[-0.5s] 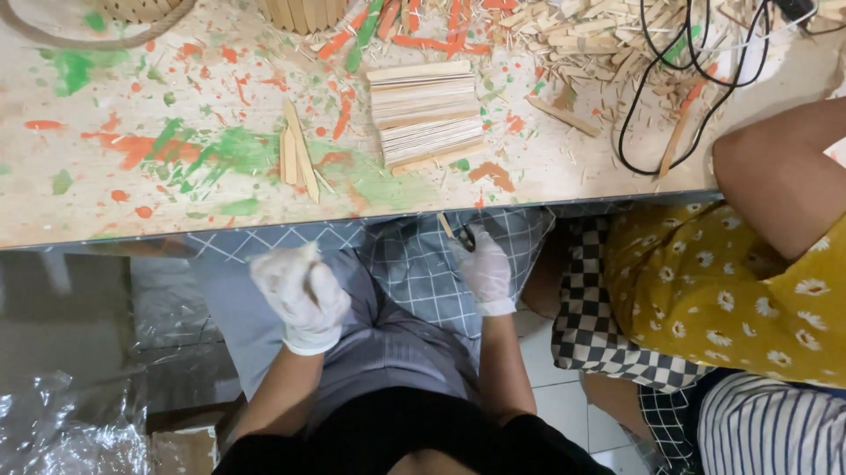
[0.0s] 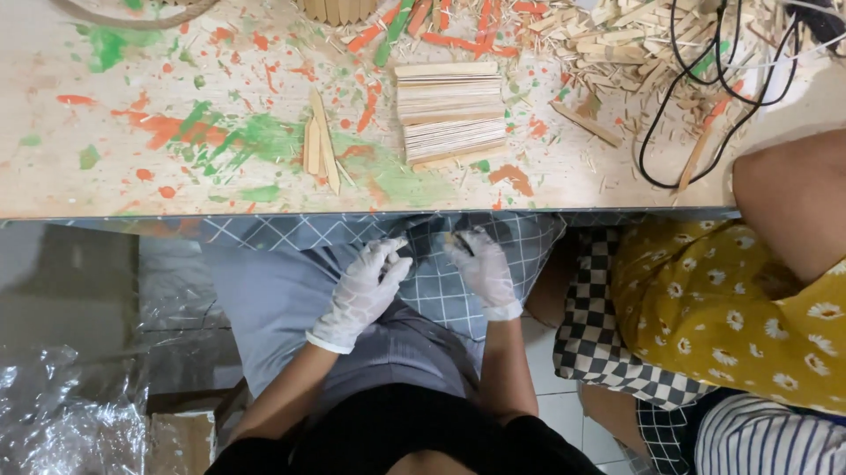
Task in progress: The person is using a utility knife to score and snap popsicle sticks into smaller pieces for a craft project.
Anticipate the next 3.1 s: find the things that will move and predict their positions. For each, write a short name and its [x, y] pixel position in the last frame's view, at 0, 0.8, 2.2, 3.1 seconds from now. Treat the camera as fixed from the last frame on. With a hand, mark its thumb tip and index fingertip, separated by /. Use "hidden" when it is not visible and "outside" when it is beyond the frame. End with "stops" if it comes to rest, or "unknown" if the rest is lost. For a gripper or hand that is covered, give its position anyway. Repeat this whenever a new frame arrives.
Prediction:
wooden popsicle stick: [452, 241] [429, 256] [431, 263] [437, 271]
dark-handled utility knife: [465, 245] [470, 262] [467, 275] [463, 267]
left hand: [409, 262]/[404, 244] [416, 272]/[425, 273] [415, 270]/[431, 265] [440, 298]/[444, 314]
right hand: [441, 254]/[444, 242] [466, 261]/[452, 255] [458, 265]/[452, 268] [466, 257]/[461, 255]

